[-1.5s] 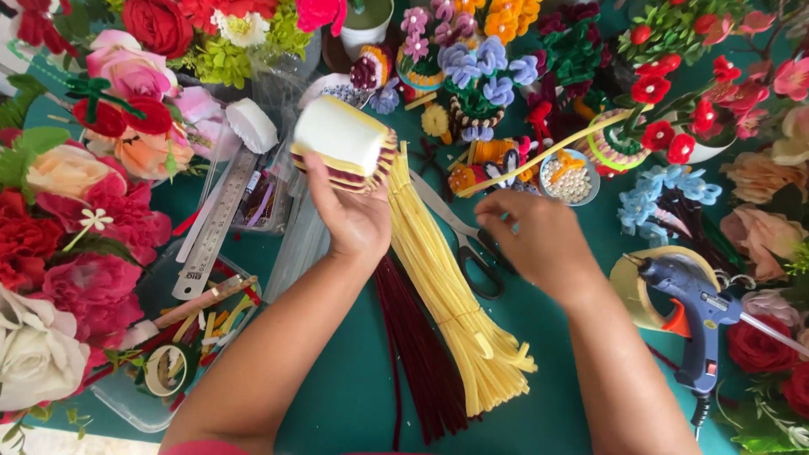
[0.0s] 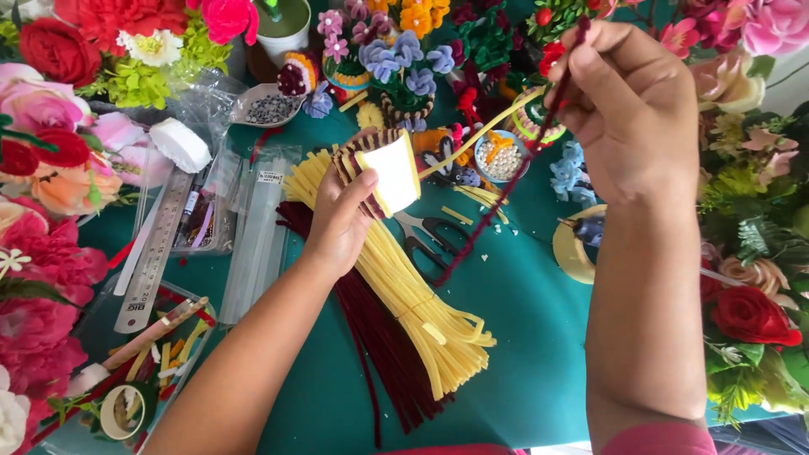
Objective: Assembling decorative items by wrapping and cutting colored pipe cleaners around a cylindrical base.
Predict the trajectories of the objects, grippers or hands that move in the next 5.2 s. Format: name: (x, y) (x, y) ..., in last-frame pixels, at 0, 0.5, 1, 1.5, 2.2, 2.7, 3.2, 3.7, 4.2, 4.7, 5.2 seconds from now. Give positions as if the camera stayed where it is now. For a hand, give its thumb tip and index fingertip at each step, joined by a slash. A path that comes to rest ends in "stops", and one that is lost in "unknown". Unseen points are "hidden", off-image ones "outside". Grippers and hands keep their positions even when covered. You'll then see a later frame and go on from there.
white cylinder with yellow and maroon stripes: (382, 173) (408, 227) (450, 286) (449, 286) (358, 173) (369, 173) (367, 173) (347, 165) stops
maroon pipe cleaner: (525, 164) (516, 147) (546, 93) (551, 108) (385, 145) (360, 161) (357, 170) (404, 254) (422, 285) (343, 189) (350, 192)
left hand: (370, 175)/(369, 138) (378, 241)/(432, 188) (435, 317)/(474, 263) (438, 324)/(463, 264) (358, 164)/(344, 146) (371, 175)/(350, 160) (377, 178)/(347, 161) (341, 155)/(322, 155) (353, 166)/(330, 156) (347, 162)/(319, 161) (351, 166)/(322, 160)
right hand: (579, 57)/(576, 54) (564, 11)/(566, 13) outside outside (415, 157)/(409, 132) (384, 171)/(380, 163) (387, 183)/(391, 157) (384, 186)/(378, 175) (370, 198)/(371, 198) (370, 201)/(370, 190) (378, 195)/(369, 183)

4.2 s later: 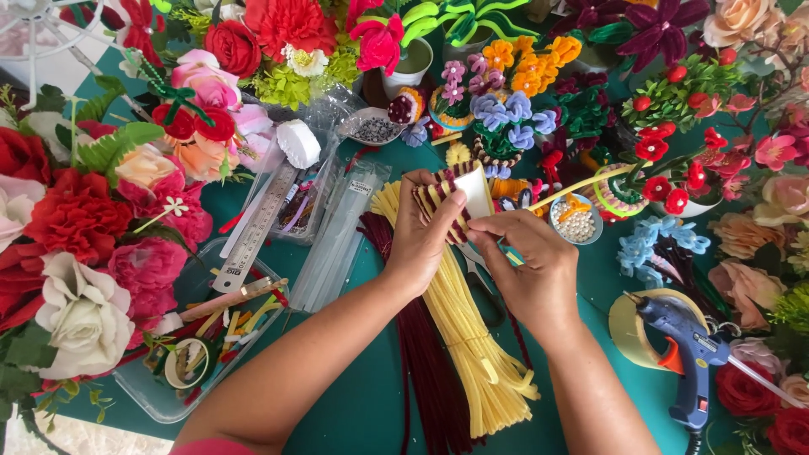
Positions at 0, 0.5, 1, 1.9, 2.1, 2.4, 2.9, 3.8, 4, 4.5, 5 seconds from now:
white cylinder with yellow and maroon stripes: (455, 200) (448, 197) (451, 198) (465, 212) (468, 212) (473, 218) (462, 201) (466, 197) (453, 191) (435, 184) (419, 179)
maroon pipe cleaner: (511, 318) (457, 216) (463, 219) (512, 304) (513, 305) (514, 314) (506, 284) (522, 241) (547, 238) (600, 216) (553, 166)
left hand: (454, 197)/(432, 183) (451, 192)/(423, 186) (454, 197)/(424, 185) (487, 232)/(452, 199) (495, 238)/(457, 198) (500, 243)/(466, 215) (472, 210)/(443, 188) (479, 217)/(456, 175) (470, 203)/(450, 166) (452, 196)/(430, 162) (430, 182)/(405, 158)
right hand: (470, 228)/(472, 229) (466, 232)/(469, 222) (476, 228)/(472, 216) (481, 206)/(484, 196) (488, 215)/(488, 206) (499, 225)/(499, 235) (510, 203)/(508, 184) (494, 218)/(490, 221) (529, 218)/(532, 213) (481, 295)/(502, 275) (486, 289)/(513, 282)

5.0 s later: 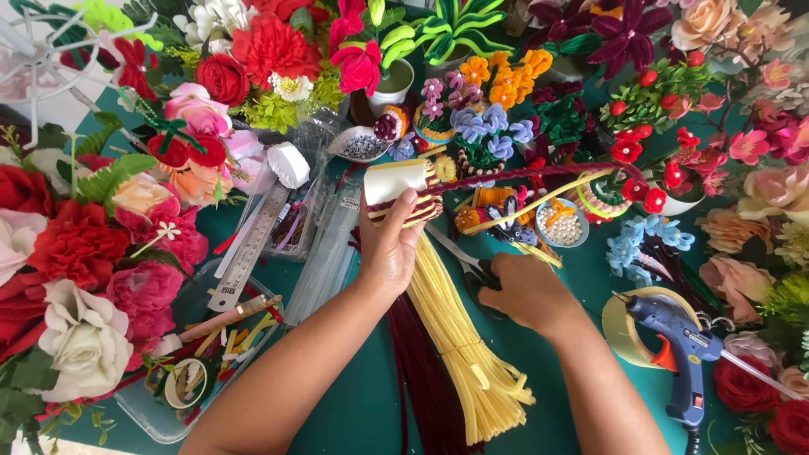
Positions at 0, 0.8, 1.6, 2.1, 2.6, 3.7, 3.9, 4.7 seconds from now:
white cylinder with yellow and maroon stripes: (402, 192) (379, 191) (395, 193) (393, 193) (379, 192) (432, 218) (432, 221) (438, 238)
maroon pipe cleaner: (525, 173) (477, 143) (489, 157) (475, 162) (486, 208) stops
black-handled scissors: (465, 262) (429, 232) (427, 229) (439, 231) (465, 236) (476, 267) stops
left hand: (412, 194)/(389, 173) (398, 190)/(363, 179) (417, 196)/(377, 178) (417, 195)/(372, 172) (396, 191)/(363, 175) (458, 228)/(417, 191) (464, 235)/(414, 196) (476, 252)/(415, 214)
right hand: (476, 295)/(504, 288) (462, 296)/(447, 267) (446, 272)/(440, 271) (447, 273)/(446, 276) (479, 276)/(494, 285) (510, 229)/(514, 214) (482, 240)/(489, 233) (476, 245)/(474, 233)

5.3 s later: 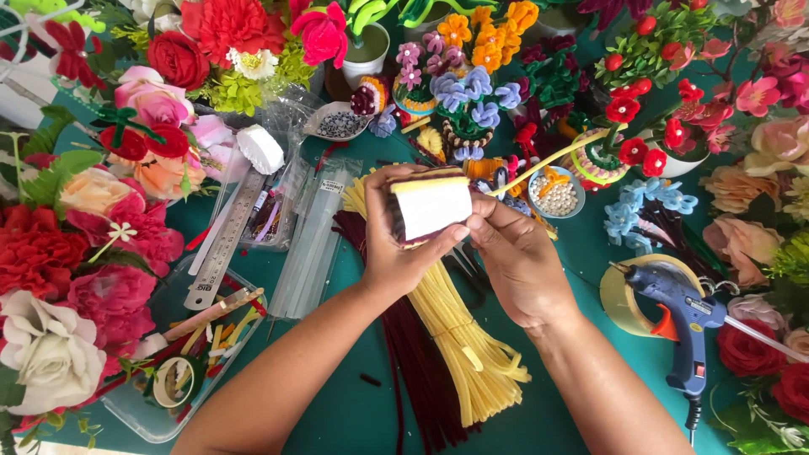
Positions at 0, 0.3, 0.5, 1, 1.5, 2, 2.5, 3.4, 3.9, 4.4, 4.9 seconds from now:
white cylinder with yellow and maroon stripes: (431, 206) (438, 195) (437, 194) (433, 193) (434, 194) (436, 191) (429, 186) (408, 183) (411, 192) (426, 196) (429, 198)
yellow pipe cleaner: (544, 164) (544, 164) (544, 164) (544, 164) (544, 164) (544, 164) (544, 164) (536, 164) (642, 213) (489, 255) (432, 194)
left hand: (473, 231)/(412, 171) (452, 222)/(421, 162) (431, 194)/(421, 157) (421, 184)/(418, 163) (423, 184)/(421, 166) (436, 191)/(423, 160) (421, 187)/(408, 147) (381, 170)/(385, 156) (389, 176)/(397, 161) (440, 208)/(413, 170) (446, 213)/(415, 174)
right hand: (461, 215)/(451, 214) (471, 209)/(458, 205) (478, 207)/(465, 199) (453, 219)/(471, 200) (454, 217)/(468, 208) (455, 218)/(468, 197) (484, 199)/(488, 184) (481, 197)/(477, 194) (652, 218)/(661, 208) (456, 217)/(458, 210) (453, 218)/(449, 216)

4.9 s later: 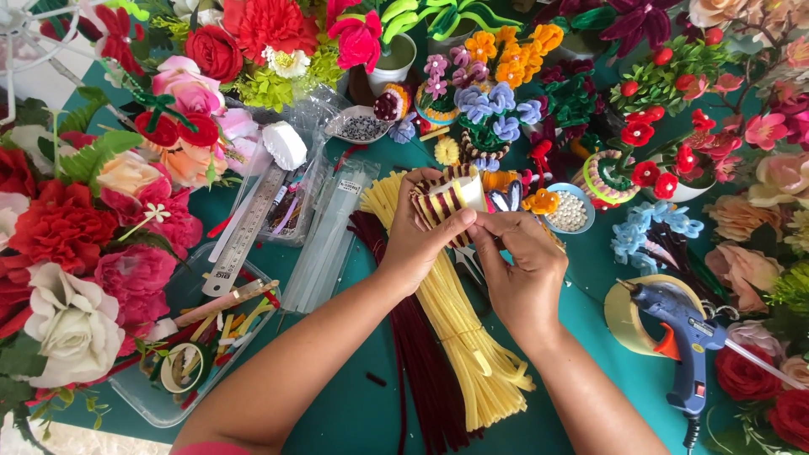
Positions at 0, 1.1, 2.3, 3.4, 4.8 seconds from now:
white cylinder with yellow and maroon stripes: (450, 203) (470, 230) (471, 227) (469, 211) (478, 215)
yellow pipe cleaner: (460, 198) (497, 310) (502, 307) (489, 232) (500, 230)
left hand: (467, 219)/(437, 179) (489, 244)/(468, 202) (489, 236)/(471, 200) (468, 218)/(456, 176) (449, 197)/(469, 185)
right hand: (476, 224)/(473, 222) (500, 220)/(491, 206) (516, 228)/(510, 213) (502, 227)/(504, 244) (514, 249)/(494, 215)

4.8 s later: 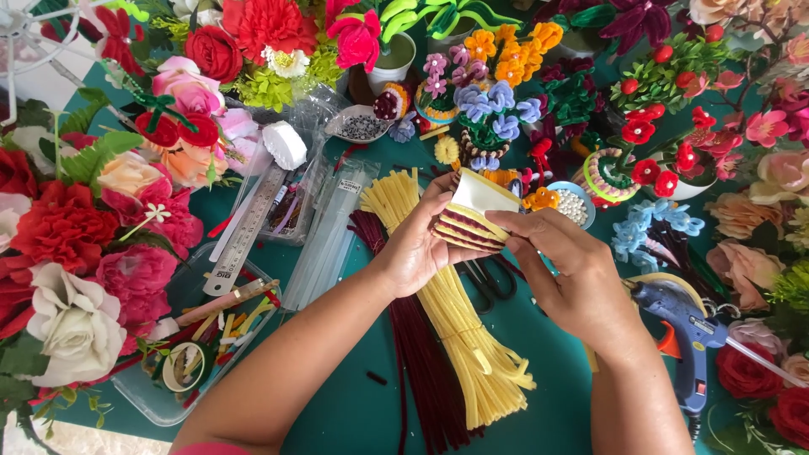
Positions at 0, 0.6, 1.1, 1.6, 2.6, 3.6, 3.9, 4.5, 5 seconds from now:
white cylinder with yellow and maroon stripes: (477, 214) (477, 219) (472, 217) (426, 185) (387, 173) (413, 182) (409, 182) stops
yellow pipe cleaner: (499, 229) (497, 231) (493, 233) (526, 162) (490, 118) (507, 155) (497, 163) (487, 167) (481, 168)
black-handled scissors: (475, 268) (475, 268) (475, 268) (475, 268) (470, 233) (468, 219) (462, 223) stops
left hand: (448, 196)/(469, 184) (450, 200)/(475, 193) (479, 225)/(474, 194) (438, 190)/(413, 165) (402, 176)/(373, 158) (427, 188)/(391, 165) (422, 188)/(388, 165) stops
right hand: (513, 247)/(493, 213) (516, 244)/(491, 224) (516, 241)/(494, 226) (500, 278)/(498, 269) (483, 299)/(474, 269) (468, 261)/(466, 275) (461, 261)/(459, 284) (457, 265)/(459, 291) (457, 271)/(461, 298)

